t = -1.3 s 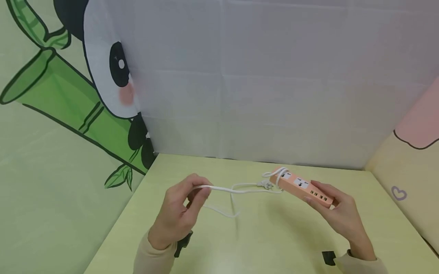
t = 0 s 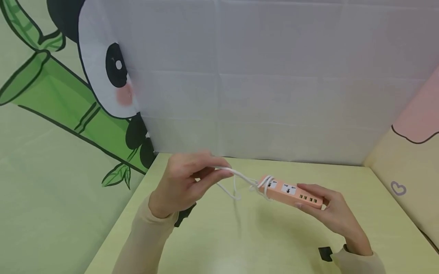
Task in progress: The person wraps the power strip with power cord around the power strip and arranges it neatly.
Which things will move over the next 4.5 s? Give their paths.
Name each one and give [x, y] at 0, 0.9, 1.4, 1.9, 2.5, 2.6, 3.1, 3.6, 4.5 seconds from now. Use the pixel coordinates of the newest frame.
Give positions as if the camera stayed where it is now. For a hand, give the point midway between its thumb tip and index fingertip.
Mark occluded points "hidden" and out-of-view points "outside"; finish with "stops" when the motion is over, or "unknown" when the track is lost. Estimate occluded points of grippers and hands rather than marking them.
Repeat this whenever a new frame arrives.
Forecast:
peach power strip with white cord: [290, 193] [289, 205] [289, 211] [288, 222] [288, 229] [289, 227] [296, 219] [299, 208] [300, 189]
left hand: [224, 173] [237, 132] [241, 128] [241, 136] [243, 155] [243, 157] [243, 183] [240, 208] [244, 224]
right hand: [291, 194] [290, 204] [292, 209] [293, 219] [294, 225] [295, 224] [301, 218] [306, 207] [304, 191]

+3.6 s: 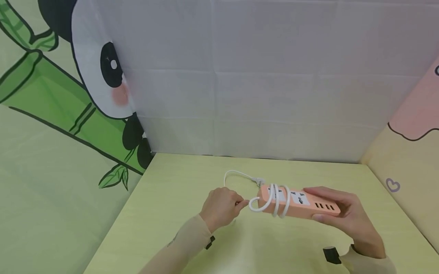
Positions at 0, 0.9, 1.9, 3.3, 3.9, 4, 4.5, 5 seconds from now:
peach power strip with white cord: [299, 202] [299, 183] [298, 181] [303, 178] [301, 185] [300, 185] [298, 188] [297, 191]
left hand: [240, 205] [245, 221] [241, 216] [238, 209] [230, 215] [229, 216] [218, 219] [225, 214]
right hand: [305, 201] [303, 185] [303, 183] [307, 182] [306, 189] [305, 189] [303, 191] [302, 192]

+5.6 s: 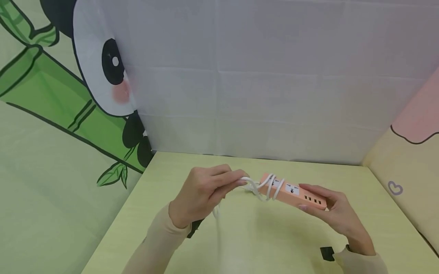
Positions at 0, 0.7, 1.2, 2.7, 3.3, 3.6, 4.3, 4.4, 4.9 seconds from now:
peach power strip with white cord: [293, 193] [290, 200] [283, 207] [289, 212] [295, 206] [297, 202] [297, 197] stops
left hand: [238, 183] [242, 167] [254, 172] [261, 170] [254, 190] [245, 200] [247, 215] [247, 215] [245, 219]
right hand: [296, 195] [293, 201] [287, 207] [295, 211] [300, 206] [302, 203] stops

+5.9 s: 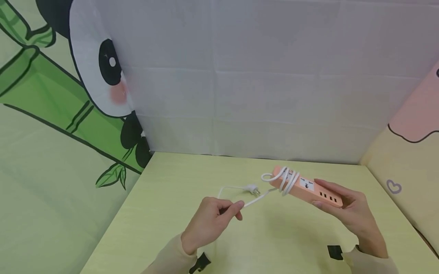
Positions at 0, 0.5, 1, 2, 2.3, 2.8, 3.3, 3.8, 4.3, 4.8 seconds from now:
peach power strip with white cord: [307, 189] [312, 187] [317, 185] [316, 185] [317, 185] [314, 185] [313, 184] [311, 186] [307, 189] [305, 190]
left hand: [237, 212] [231, 221] [225, 228] [227, 228] [224, 230] [224, 224] [227, 222] [239, 212] [251, 208] [265, 191]
right hand: [311, 192] [316, 190] [321, 189] [320, 189] [321, 189] [319, 189] [317, 189] [313, 189] [309, 191] [307, 193]

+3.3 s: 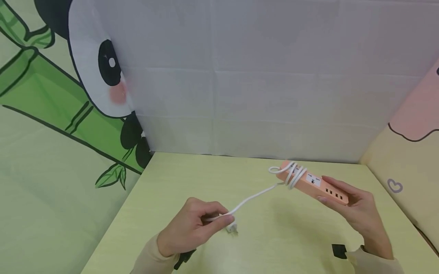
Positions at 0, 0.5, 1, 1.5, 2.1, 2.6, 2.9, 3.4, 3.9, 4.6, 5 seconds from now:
peach power strip with white cord: [312, 183] [310, 185] [306, 188] [304, 189] [297, 201] [294, 209] [293, 209] [295, 212] [297, 207] [300, 199] [301, 197]
left hand: [225, 221] [236, 211] [249, 207] [263, 189] [265, 171] [268, 155] [273, 148] [272, 153] [273, 156] [273, 178] [263, 192]
right hand: [317, 188] [313, 189] [308, 191] [306, 192] [300, 202] [298, 209] [297, 210] [299, 213] [302, 209] [306, 200] [305, 199]

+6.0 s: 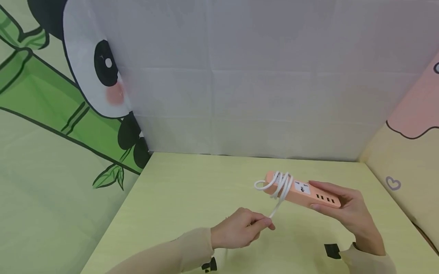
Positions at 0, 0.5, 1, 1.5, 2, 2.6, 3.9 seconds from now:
peach power strip with white cord: [303, 192] [307, 192] [313, 193] [311, 193] [313, 193] [318, 184] [321, 177]
left hand: [266, 226] [258, 234] [246, 243] [241, 241] [236, 242] [239, 246] [234, 245]
right hand: [307, 195] [312, 196] [318, 196] [317, 197] [318, 195] [322, 188] [325, 181]

